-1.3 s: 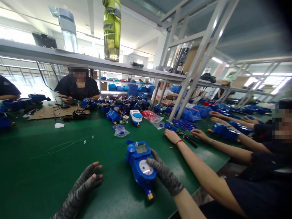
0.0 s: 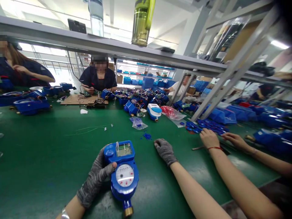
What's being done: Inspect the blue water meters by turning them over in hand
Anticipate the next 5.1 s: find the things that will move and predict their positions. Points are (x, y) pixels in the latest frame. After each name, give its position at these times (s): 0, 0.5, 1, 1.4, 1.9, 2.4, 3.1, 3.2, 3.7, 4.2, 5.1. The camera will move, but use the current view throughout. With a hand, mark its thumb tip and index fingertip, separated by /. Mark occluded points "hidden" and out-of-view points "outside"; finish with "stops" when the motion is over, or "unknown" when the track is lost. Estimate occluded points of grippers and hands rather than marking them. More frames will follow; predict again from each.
blue water meter with white dial: (122, 170) (123, 170) (123, 170) (123, 170) (123, 170) (123, 170) (119, 169) (118, 169) (119, 166) (122, 171) (117, 166)
left hand: (116, 161)/(113, 147) (117, 161)/(113, 146) (117, 161)/(113, 146) (117, 162)/(112, 146) (116, 161)/(113, 146) (116, 161)/(113, 147) (111, 157)/(112, 146) (111, 157)/(112, 146) (110, 157)/(109, 146) (114, 157)/(112, 146) (111, 153)/(106, 144)
right hand: (156, 143)/(155, 143) (140, 157)/(139, 158) (135, 165)/(134, 165) (136, 173)/(133, 167) (153, 140)/(152, 137) (153, 139)/(153, 139) (116, 169)/(115, 169) (114, 166)/(113, 166) (110, 175)/(111, 171) unknown

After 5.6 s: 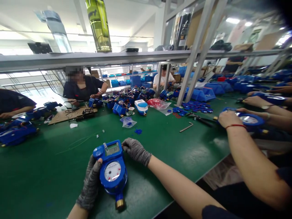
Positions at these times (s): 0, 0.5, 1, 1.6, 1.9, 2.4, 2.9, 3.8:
left hand: (101, 157)/(99, 149) (102, 158)/(100, 149) (101, 157)/(100, 150) (107, 187)/(99, 162) (99, 180)/(101, 159) (98, 159)/(96, 151) (100, 156)/(100, 149) (98, 157)/(99, 149)
right hand: (123, 146)/(122, 147) (124, 153)/(123, 150) (119, 147)/(118, 148) (139, 131)/(138, 130) (138, 126)/(138, 126) (135, 126)/(135, 126) (129, 164)/(127, 164) (131, 166)/(128, 166)

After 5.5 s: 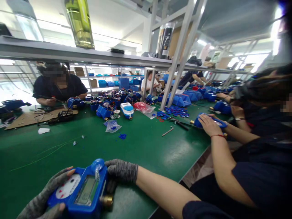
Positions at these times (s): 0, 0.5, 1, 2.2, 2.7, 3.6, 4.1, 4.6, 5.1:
blue water meter with white dial: (81, 191) (43, 208) hidden hidden hidden hidden hidden hidden hidden
left hand: (66, 195)/(71, 172) outside/(10, 218) unknown
right hand: (105, 175)/(99, 173) (109, 160)/(107, 160) (108, 161)/(108, 158) (113, 150)/(116, 142) unknown

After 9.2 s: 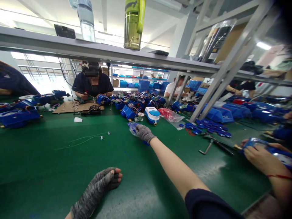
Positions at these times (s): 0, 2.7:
right hand: (135, 130)/(135, 128) (154, 138)/(152, 136)

